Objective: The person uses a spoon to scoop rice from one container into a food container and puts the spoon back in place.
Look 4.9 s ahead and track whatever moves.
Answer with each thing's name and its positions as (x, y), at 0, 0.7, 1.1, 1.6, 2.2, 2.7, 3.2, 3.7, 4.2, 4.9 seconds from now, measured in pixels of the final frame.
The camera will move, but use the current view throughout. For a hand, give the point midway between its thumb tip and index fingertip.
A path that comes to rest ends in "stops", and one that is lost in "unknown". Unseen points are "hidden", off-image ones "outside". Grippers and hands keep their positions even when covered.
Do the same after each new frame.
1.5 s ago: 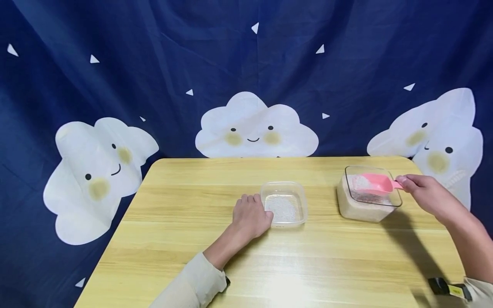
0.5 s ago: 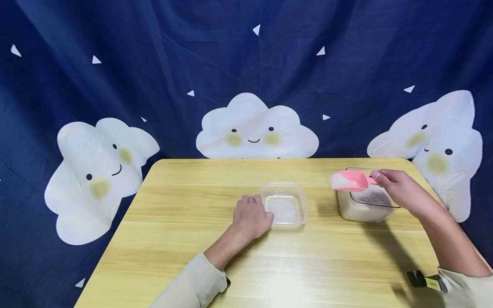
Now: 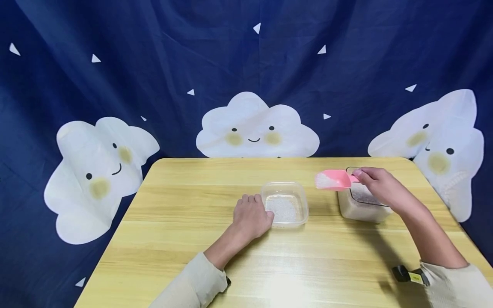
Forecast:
pink plastic scoop: (338, 180) (319, 182) (312, 185) (305, 189) (300, 196) (297, 200) (295, 203) (298, 201) (297, 191) (315, 176)
right hand: (353, 175) (333, 178) (326, 179) (319, 182) (314, 188) (309, 193) (307, 200) (311, 200) (313, 190) (331, 176)

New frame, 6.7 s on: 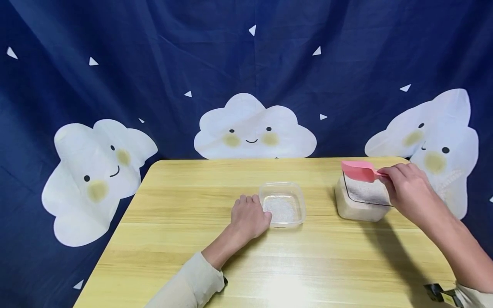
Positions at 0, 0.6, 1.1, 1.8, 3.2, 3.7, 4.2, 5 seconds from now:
pink plastic scoop: (362, 172) (375, 175) (377, 177) (381, 178) (373, 188) stops
right hand: (380, 173) (395, 178) (396, 179) (402, 184) (389, 189) (388, 190) (390, 192) (394, 192)

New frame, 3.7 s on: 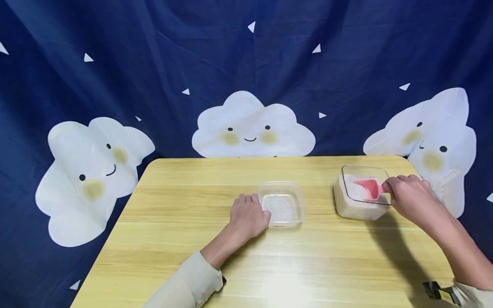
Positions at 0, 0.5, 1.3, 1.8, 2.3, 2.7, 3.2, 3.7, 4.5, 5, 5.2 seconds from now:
pink plastic scoop: (371, 188) (371, 189) (372, 190) (375, 189) (376, 185) (375, 183) (368, 181) (347, 179) (320, 181) (312, 184) (311, 185)
right hand: (388, 189) (389, 191) (393, 192) (399, 192) (401, 190) (398, 187) (390, 185) (367, 182) (340, 184) (329, 185) (328, 184)

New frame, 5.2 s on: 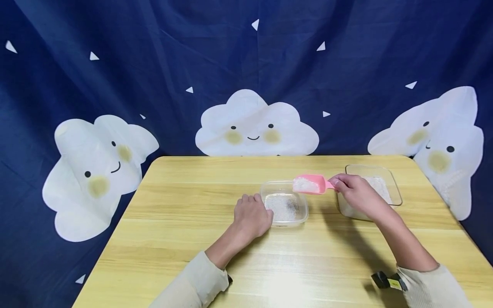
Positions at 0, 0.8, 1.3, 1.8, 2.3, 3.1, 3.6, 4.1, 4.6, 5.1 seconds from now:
pink plastic scoop: (313, 184) (310, 188) (307, 189) (305, 191) (303, 191) (301, 193) (299, 198) (298, 199) (304, 196) (310, 194)
right hand: (331, 184) (325, 186) (322, 186) (320, 187) (318, 188) (315, 188) (311, 195) (313, 199) (318, 197) (325, 195)

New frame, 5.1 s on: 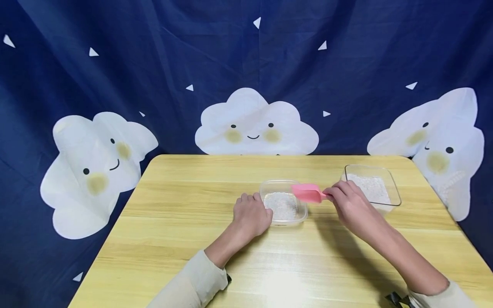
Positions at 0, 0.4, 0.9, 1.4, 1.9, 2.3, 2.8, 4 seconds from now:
pink plastic scoop: (310, 193) (318, 189) (328, 188) (342, 185) (354, 182) (363, 182) (372, 183) (371, 186)
right hand: (325, 194) (334, 190) (348, 193) (363, 192) (375, 191) (384, 190) (393, 189) (391, 189)

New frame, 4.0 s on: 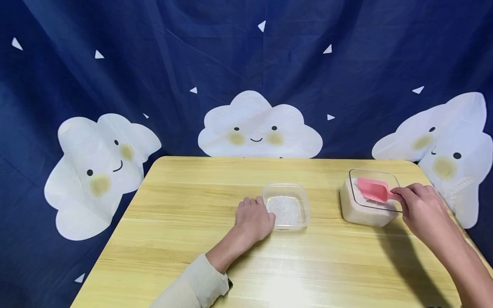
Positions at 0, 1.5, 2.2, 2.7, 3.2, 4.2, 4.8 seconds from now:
pink plastic scoop: (377, 191) (377, 195) (379, 192) (383, 189) (383, 185) (349, 181) (331, 185)
right hand: (397, 195) (400, 197) (401, 199) (406, 199) (403, 196) (369, 188) (351, 188)

